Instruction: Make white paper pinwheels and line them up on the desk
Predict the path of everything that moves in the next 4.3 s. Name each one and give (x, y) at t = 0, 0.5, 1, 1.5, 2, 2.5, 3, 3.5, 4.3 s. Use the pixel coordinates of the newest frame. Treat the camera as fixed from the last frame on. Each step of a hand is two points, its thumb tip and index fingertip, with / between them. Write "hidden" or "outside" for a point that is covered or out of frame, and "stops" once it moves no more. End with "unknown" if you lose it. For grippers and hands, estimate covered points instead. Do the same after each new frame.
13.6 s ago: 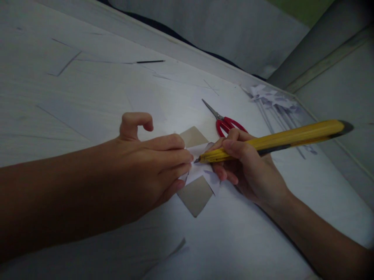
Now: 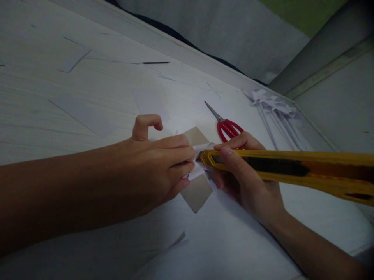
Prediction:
yellow utility knife: (289, 168) (286, 161) (285, 161) (285, 159) (284, 159) (286, 161) (289, 162) (339, 173) (276, 192)
white paper pinwheel head: (198, 163) (198, 164) (198, 164) (198, 164) (198, 164) (199, 164) (199, 164) (202, 166) (189, 187)
left hand: (188, 173)/(191, 174) (188, 172)/(190, 177) (188, 173)/(189, 178) (188, 173)/(191, 175) (188, 174)/(189, 177) (191, 173)/(189, 179) (190, 173)/(192, 174) (188, 182)/(197, 176) (177, 208)/(168, 198)
right hand: (222, 149)/(224, 154) (224, 146)/(224, 152) (225, 147)/(224, 151) (226, 147)/(224, 151) (226, 146)/(226, 151) (225, 146)/(225, 152) (229, 146)/(226, 151) (282, 139)/(273, 129) (281, 151)/(253, 144)

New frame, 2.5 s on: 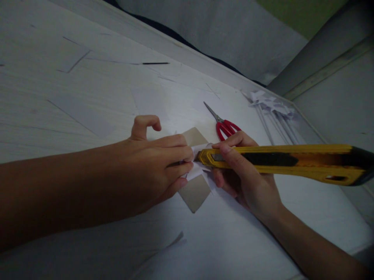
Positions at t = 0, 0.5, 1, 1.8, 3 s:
yellow utility knife: (282, 159) (281, 160) (291, 164) (254, 170) (258, 158)
white paper pinwheel head: (196, 163) (196, 162) (200, 165) (186, 185) (184, 171)
left hand: (188, 171)/(187, 178) (188, 171)/(190, 173) (185, 180)/(195, 174) (174, 206)/(165, 196) (178, 199)/(179, 188)
right hand: (223, 144)/(223, 151) (227, 144)/(224, 149) (279, 138)/(270, 128) (277, 150)/(251, 143) (190, 168)/(185, 168)

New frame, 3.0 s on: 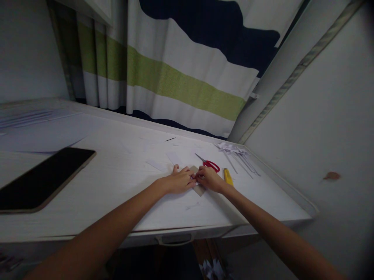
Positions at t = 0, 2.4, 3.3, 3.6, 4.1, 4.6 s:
right hand: (198, 179)/(195, 181) (125, 125)/(121, 128) (203, 172)/(201, 174) (202, 173)/(200, 176) (201, 174)/(198, 175) (205, 176)/(203, 178)

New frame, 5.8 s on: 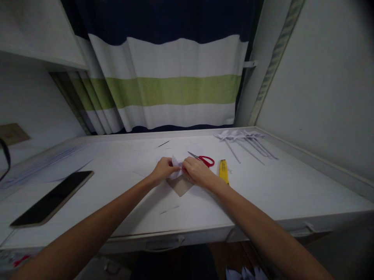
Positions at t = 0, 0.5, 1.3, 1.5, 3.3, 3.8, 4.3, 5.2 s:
white paper pinwheel head: (178, 167) (180, 158) (180, 157) (181, 157) hidden (184, 150) (208, 132) (207, 134)
white rolled paper stick: hidden hidden hidden hidden (46, 159) (115, 129) (179, 148) (185, 153)
left hand: (180, 169)/(179, 170) (178, 159)/(179, 161) (179, 160)/(179, 160) (180, 160)/(181, 159) (57, 161)/(55, 164) (103, 142)/(103, 143) (170, 165)/(174, 167) (173, 171)/(177, 173)
right hand: (183, 169)/(184, 170) (183, 162)/(184, 167) stops

